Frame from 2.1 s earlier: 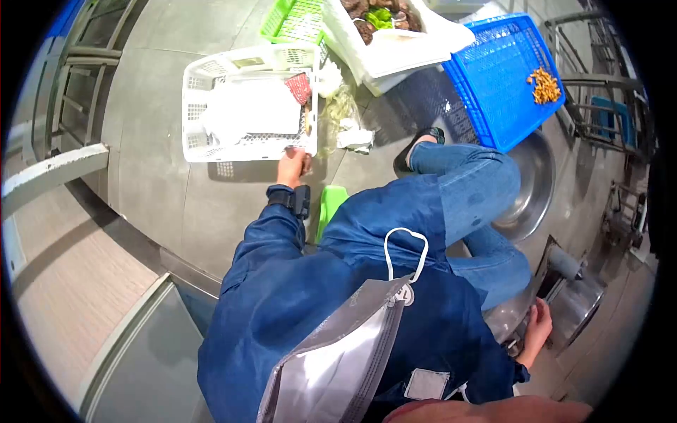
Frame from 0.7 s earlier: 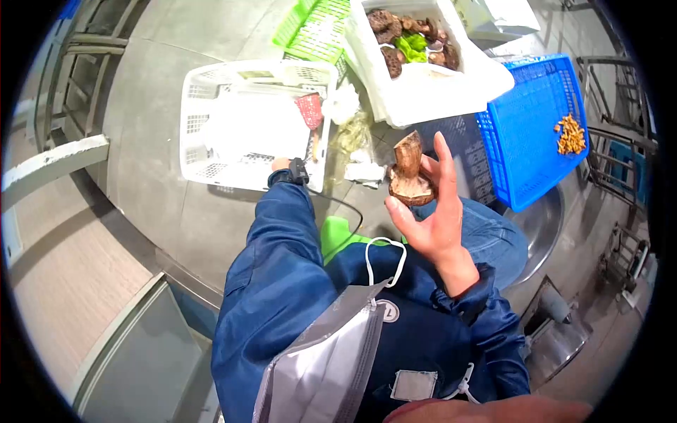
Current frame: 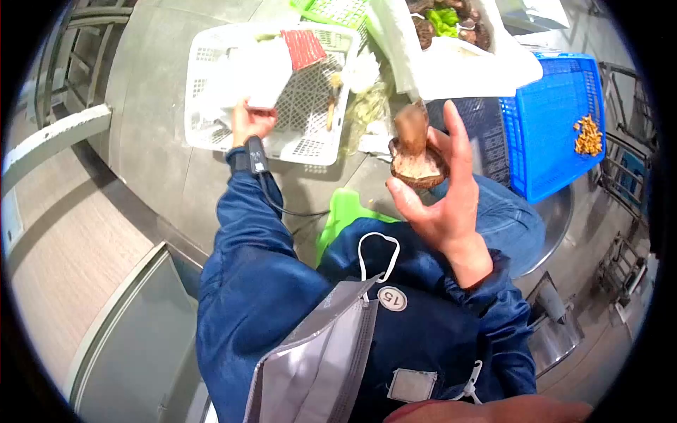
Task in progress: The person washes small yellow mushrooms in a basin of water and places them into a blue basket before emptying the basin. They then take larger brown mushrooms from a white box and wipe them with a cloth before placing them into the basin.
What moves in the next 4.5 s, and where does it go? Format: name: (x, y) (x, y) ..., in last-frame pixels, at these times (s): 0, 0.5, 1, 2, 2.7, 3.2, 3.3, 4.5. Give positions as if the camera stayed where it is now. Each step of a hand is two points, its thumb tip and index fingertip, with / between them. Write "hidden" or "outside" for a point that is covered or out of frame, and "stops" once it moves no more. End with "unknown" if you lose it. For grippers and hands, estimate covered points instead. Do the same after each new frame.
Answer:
brown mushroom with long stem: (416, 150) (421, 147) (464, 141) (536, 154) (568, 264) (516, 320) (505, 318) (486, 289)
flat white lid: (259, 74) (245, 57) (265, 95) (264, 91) (264, 91) (264, 91) (264, 91) hidden
small metal blade: hidden hidden hidden hidden (478, 187) (514, 315) (513, 314) (500, 302)
left hand: (249, 96)/(256, 94) (215, 82)/(225, 82) (240, 122)/(243, 125) (412, 143)/(409, 132) (479, 188)/(480, 179) (526, 313)/(527, 307) (517, 306)/(518, 302) (502, 285)/(497, 284)
right hand: (397, 183)/(449, 107) (398, 182)/(461, 106) (441, 166)/(508, 109) (528, 176)/(551, 147) (541, 273)/(592, 255) (501, 320)/(542, 321) (495, 323)/(528, 319) (498, 305)/(507, 298)

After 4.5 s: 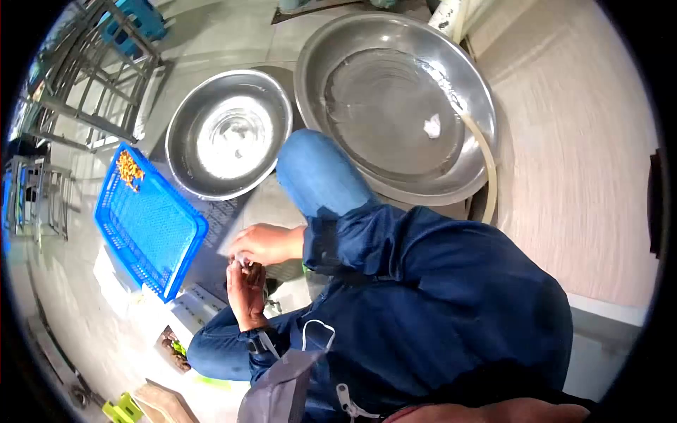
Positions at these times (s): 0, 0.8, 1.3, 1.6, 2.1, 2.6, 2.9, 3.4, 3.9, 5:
left hand: (234, 264)/(241, 261) (236, 274)/(232, 263) (246, 275)/(237, 264) (250, 277)/(242, 266) (250, 278)/(237, 269) (249, 278)/(236, 269) stops
right hand: (244, 261)/(233, 254) (241, 258)/(241, 253) (242, 268)/(242, 260) (244, 265)/(246, 260) (246, 265)/(252, 261) stops

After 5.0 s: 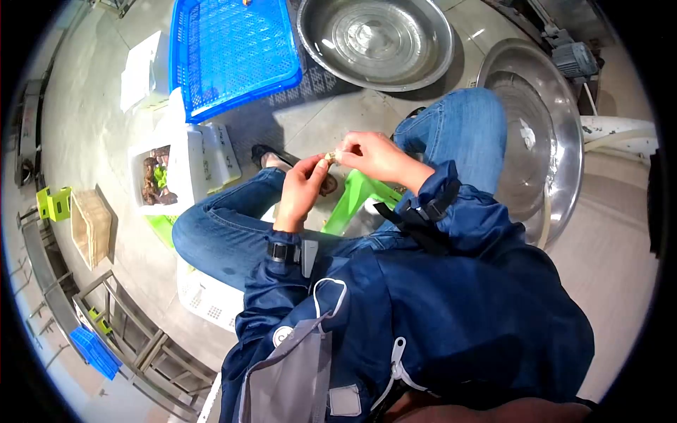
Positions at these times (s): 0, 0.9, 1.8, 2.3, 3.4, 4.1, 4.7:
brown mushroom with long stem: (328, 173) (327, 170) (361, 173) (368, 220) (373, 286) (405, 213) (427, 241)
small metal blade: (337, 154) (340, 151) (370, 160) (375, 184) (397, 237) (429, 189) (437, 220)
left hand: (323, 160)/(328, 157) (321, 162)/(331, 165) (351, 161)/(362, 168) (353, 176)/(366, 182) (366, 209)/(385, 212) (382, 172)/(399, 181) (407, 196)/(414, 203)
right hand: (340, 152)/(348, 154) (341, 155)/(350, 155) (375, 166)/(378, 165) (386, 192)/(388, 188) (406, 254)/(410, 240) (436, 202)/(437, 196) (441, 231)/(442, 224)

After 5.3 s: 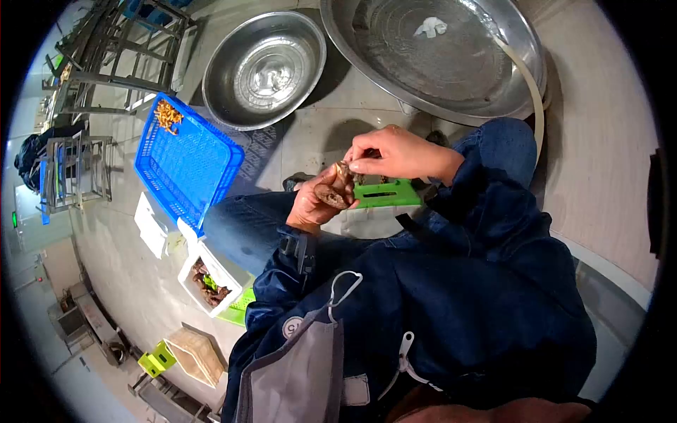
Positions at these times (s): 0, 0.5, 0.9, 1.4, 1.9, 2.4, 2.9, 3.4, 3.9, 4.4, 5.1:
brown mushroom with long stem: (334, 187) (343, 180) (340, 180) (342, 183) (346, 184) (349, 187) (350, 142) (460, 82) stops
small metal blade: (347, 165) (354, 156) (351, 150) (352, 156) (360, 153) (360, 157) (384, 102) (418, 77) hidden hidden hidden
left hand: (329, 166)/(346, 170) (340, 161)/(349, 163) (329, 162)/(348, 164) (332, 166)/(351, 172) (339, 170)/(355, 171) (344, 174)/(354, 178) (340, 134)/(358, 134) (380, 56)/(391, 63) (335, 122)/(337, 117) unknown
right hand: (359, 167)/(363, 163) (364, 159)/(369, 155) (361, 155)/(367, 154) (363, 159)/(373, 156) (367, 161)/(377, 158) (366, 164)/(373, 161) (392, 110)/(397, 111) (423, 84)/(427, 85) (383, 155)/(389, 150) (386, 156)/(390, 155) (410, 106)/(411, 110)

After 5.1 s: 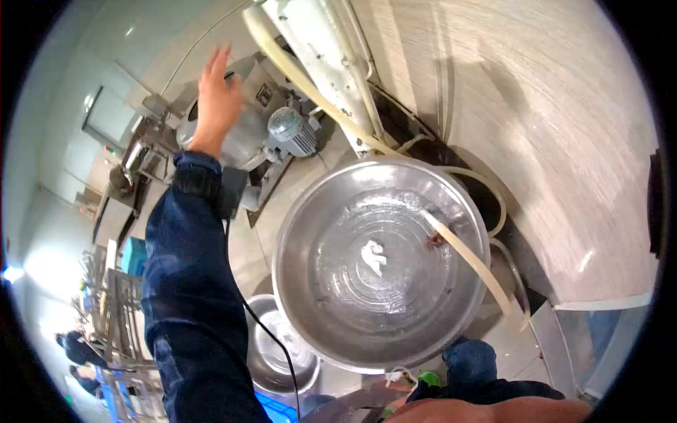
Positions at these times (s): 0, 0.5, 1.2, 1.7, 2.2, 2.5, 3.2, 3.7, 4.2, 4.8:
small metal blade: hidden hidden hidden hidden hidden hidden hidden hidden (379, 402) outside
left hand: (231, 74)/(227, 44) (223, 27)/(221, 7) (222, 393)/(211, 381) outside outside outside outside outside outside outside
right hand: (373, 390)/(377, 387) (365, 381)/(369, 376) (361, 420)/(363, 417) (378, 405)/(377, 400) (376, 408)/(377, 402) (378, 406)/(381, 400) (378, 402)/(383, 397) (387, 397)/(390, 391) (381, 405)/(385, 399) outside

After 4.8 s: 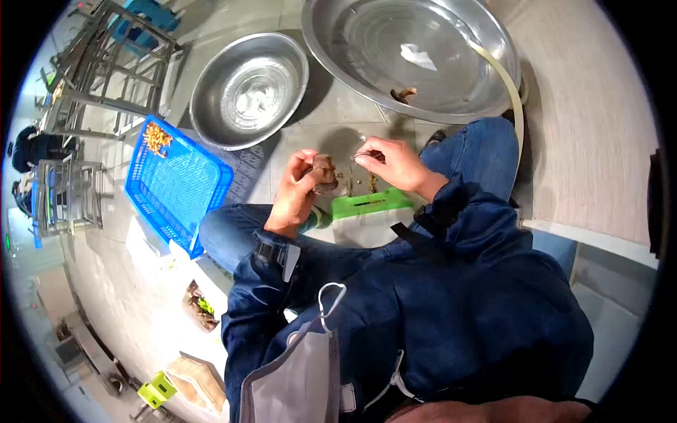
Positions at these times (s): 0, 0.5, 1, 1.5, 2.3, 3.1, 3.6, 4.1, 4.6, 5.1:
brown mushroom with dark cap: (323, 173) (336, 173) (336, 179) (340, 178) (338, 165) (325, 155) (330, 157) (333, 156) (335, 155) (322, 159)
small metal blade: (354, 158) (347, 169) (345, 177) (347, 167) (347, 152) (336, 147) (344, 151) (345, 146) (349, 149) (336, 143)
left hand: (317, 171)/(314, 156) (344, 180)/(338, 163) (342, 185)/(338, 167) (342, 183)/(340, 165) (338, 173)/(337, 153) (333, 164)/(315, 135) (332, 172)/(321, 137) (329, 169)/(323, 137) (328, 167)/(323, 135) (326, 157)/(322, 144)
right hand: (359, 162)/(361, 157) (354, 172)/(354, 166) (351, 177)/(353, 170) (349, 168)/(355, 166) (347, 151)/(355, 152) (342, 149)/(349, 150) (344, 151)/(350, 151) (345, 149)/(353, 150) (346, 146)/(352, 151) (343, 144)/(347, 144)

